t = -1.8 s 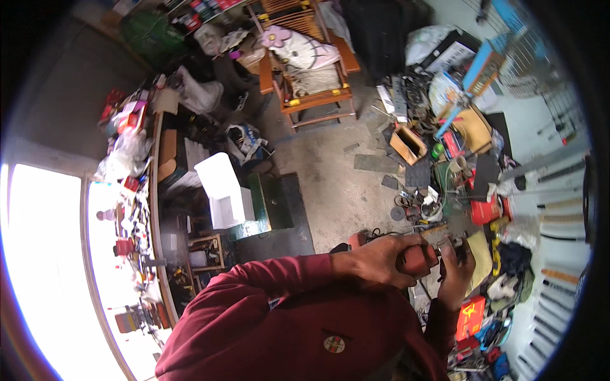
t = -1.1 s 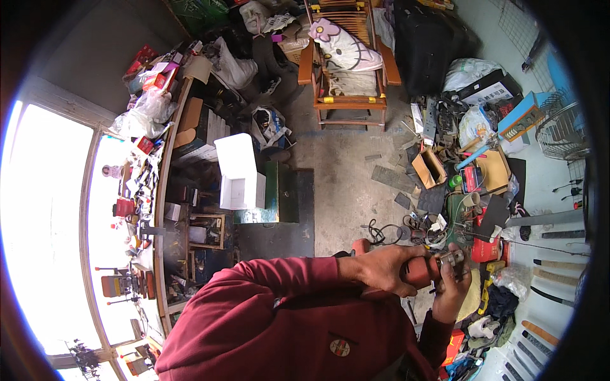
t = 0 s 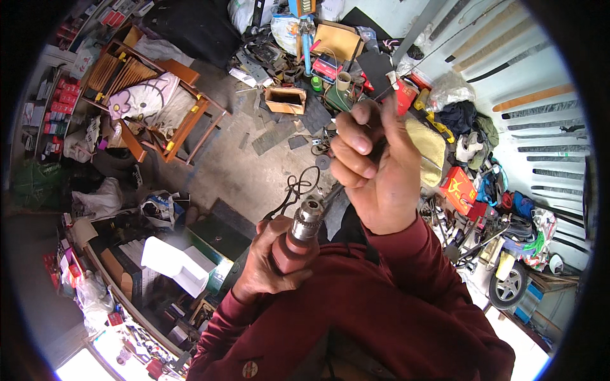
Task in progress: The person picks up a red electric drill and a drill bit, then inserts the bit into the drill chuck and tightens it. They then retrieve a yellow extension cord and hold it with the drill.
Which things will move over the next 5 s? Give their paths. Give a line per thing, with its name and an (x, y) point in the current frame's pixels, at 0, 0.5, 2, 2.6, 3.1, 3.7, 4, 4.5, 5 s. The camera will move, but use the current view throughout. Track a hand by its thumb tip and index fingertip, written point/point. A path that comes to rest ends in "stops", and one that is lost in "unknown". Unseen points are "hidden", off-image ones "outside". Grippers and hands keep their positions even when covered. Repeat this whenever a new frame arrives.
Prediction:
red electric drill: (295, 248) (300, 244) (292, 233) (298, 238) (298, 237) (300, 220) (292, 224) (292, 231) (292, 240)
twist drill bit: (370, 152) hidden (360, 127) (339, 140) (341, 141) hidden hidden hidden (325, 137)
left hand: (307, 274)/(300, 228) (313, 266)/(304, 219) (308, 256)/(295, 213) (312, 260)/(303, 215) (318, 262)/(308, 218) (315, 243)/(297, 203) (310, 246)/(292, 208) (309, 253)/(295, 216) (308, 262)/(296, 220)
right hand: (396, 98)/(367, 119) (376, 115)/(355, 135) (378, 84)/(350, 102) (355, 88)/(334, 119) (364, 100)/(346, 119) (309, 183)/(303, 166) (303, 185)/(294, 168) (357, 104)/(333, 122) (342, 86)/(319, 118)

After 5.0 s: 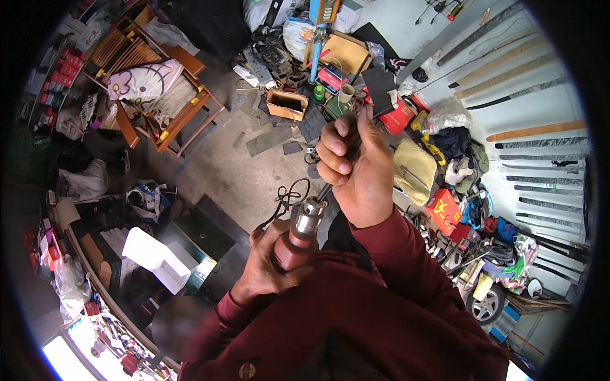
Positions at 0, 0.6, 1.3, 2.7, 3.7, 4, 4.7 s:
red electric drill: (295, 248) (300, 247) (296, 239) (311, 246) (307, 253) (306, 251) (304, 245)
twist drill bit: (349, 152) (355, 155) (387, 139) hidden (364, 180) (358, 176) (342, 168)
left hand: (308, 270)/(300, 229) (315, 269)/(309, 224) (309, 258)/(301, 220) (320, 264)/(316, 226) (318, 272)/(315, 232) (319, 271)/(314, 231) (316, 266)/(312, 223)
right hand: (372, 106)/(346, 134) (375, 113)/(355, 141) (376, 145)/(356, 148) (320, 225)/(330, 195) (372, 172)/(329, 183) (357, 178)/(324, 188) (321, 219)/(313, 194)

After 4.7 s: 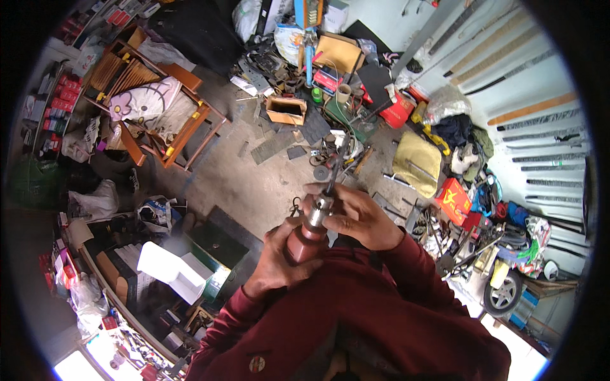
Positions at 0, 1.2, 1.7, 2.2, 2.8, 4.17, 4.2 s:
red electric drill: (306, 244) (299, 237) (266, 242) (294, 257) (306, 256) (316, 254) (316, 253)
twist drill bit: (337, 167) (314, 165) (241, 116) (321, 166) (338, 161) (348, 167) (348, 166)
metal chuck key: hidden hidden (338, 184) (377, 152) (350, 211) stops
left hand: (321, 264)/(313, 223) (310, 261)/(306, 221) (266, 264)/(269, 209) (296, 283)/(302, 235) (313, 277)/(319, 233) (331, 273)/(330, 235) (331, 273)/(330, 234)
right hand: (318, 217)/(310, 194) (317, 206)/(313, 191) (337, 194)/(318, 212) (378, 152)/(365, 156) (357, 206)/(357, 203) (363, 204)/(355, 215) (363, 209)/(356, 217)

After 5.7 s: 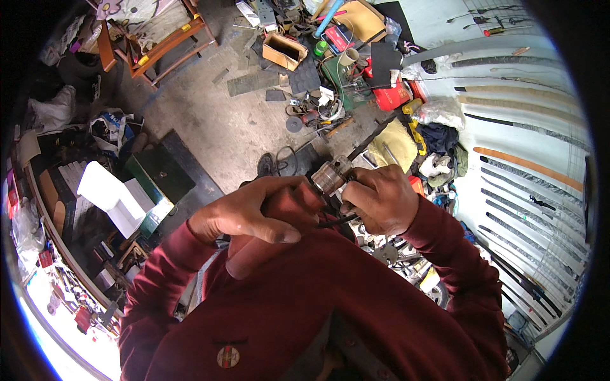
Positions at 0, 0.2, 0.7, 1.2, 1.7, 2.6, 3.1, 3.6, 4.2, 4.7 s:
red electric drill: (286, 211) (286, 210) (288, 210) (273, 223) (247, 220) (244, 204) (259, 189) (269, 193) (263, 208) (305, 191)
twist drill bit: (372, 137) (362, 139) (363, 137) (353, 145) (317, 104) (318, 89) (340, 85) (344, 111) (321, 118) (359, 115)
metal chuck key: (349, 178) (346, 177) (349, 175) (352, 186) (331, 169) (312, 155) (327, 143) (328, 151) (305, 163) (361, 157)
left hand: (293, 244)/(315, 197) (297, 246)/(316, 196) (296, 238)/(310, 196) (270, 250)/(301, 208) (214, 240)/(279, 207) (192, 224)/(283, 202) (249, 213)/(293, 174) (273, 215)/(293, 178) (269, 221)/(279, 192) (314, 198)/(316, 179)
right hand: (350, 202)/(354, 198) (344, 198)/(348, 194) (346, 199)/(351, 195) (352, 207)/(351, 206) (348, 174)/(322, 199) (314, 194)/(321, 191) (323, 184)/(327, 175) (336, 183)/(333, 168) (308, 191)/(310, 173) (367, 173)/(369, 164)

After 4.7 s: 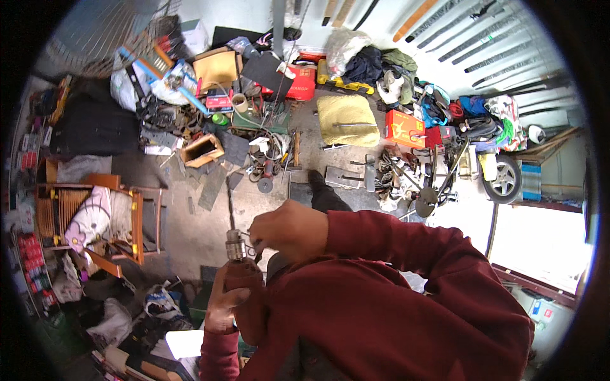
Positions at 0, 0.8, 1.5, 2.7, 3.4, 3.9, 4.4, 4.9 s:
red electric drill: (245, 288) (279, 224) (284, 212) (194, 342) (144, 334) (129, 333) (119, 309) (110, 277)
twist drill bit: (230, 203) (245, 187) (253, 178) (150, 341) (131, 353) (109, 334) (98, 299) (100, 289)
metal chuck key: (248, 240) (270, 204) (281, 187) (177, 348) (124, 317) hidden hidden hidden
long metal rod: (353, 125) (353, 125) (341, 124) (171, 317) (119, 325) (100, 316) (101, 287) (102, 247)
left hand: (246, 293)/(253, 266) (279, 212)/(280, 224) (276, 199)/(282, 208) (182, 348)/(179, 325) (141, 346)/(140, 334) (119, 338)/(118, 329) (106, 308)/(110, 300) (100, 275)/(108, 268)
right hand: (265, 242)/(260, 235) (344, 139)/(343, 144) (338, 152)/(335, 155) (212, 294)/(208, 291) (152, 298)/(154, 295) (142, 284)/(147, 278) (170, 214)/(179, 210) (197, 155)/(204, 152)

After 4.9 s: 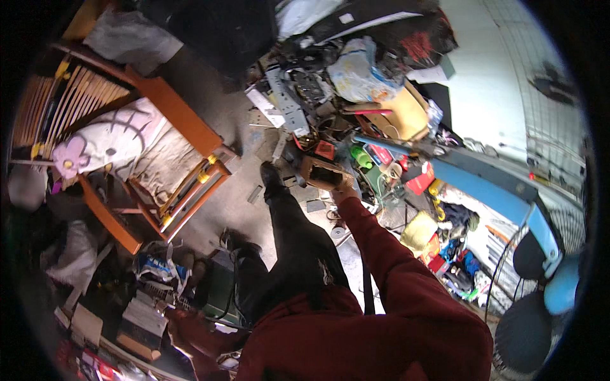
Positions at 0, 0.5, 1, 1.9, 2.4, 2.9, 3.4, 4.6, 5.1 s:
red electric drill: (195, 333) (220, 334) (240, 363) (261, 368) (248, 372) (238, 373) (229, 369) (226, 373) (199, 360)
twist drill bit: (151, 327) (163, 321) (217, 368) (262, 371) (253, 373) (235, 374) (218, 373) (219, 380) (207, 371)
long metal rod: (221, 324) (236, 328) (241, 343) (247, 360) (233, 364) (225, 362) (222, 357) (215, 359) (180, 341)
open white cardboard box: (213, 342) (213, 342) (213, 342) (209, 332) (217, 326) (208, 335) stops
left hand: (166, 322)/(176, 306) (196, 333)/(203, 320) (230, 367)/(229, 358) (261, 372)/(260, 362) (252, 376)/(249, 366) (238, 377)/(238, 369) (225, 376)/(223, 365) (224, 380)/(220, 372) (206, 370)/(201, 361)
right hand: (330, 191)/(334, 190) (304, 179)/(306, 181) (219, 230)/(221, 220) (200, 305)/(205, 305) (208, 294)/(212, 293) (208, 304)/(205, 295) (186, 260)/(188, 257) (165, 279)/(167, 280) (137, 266)/(139, 263)

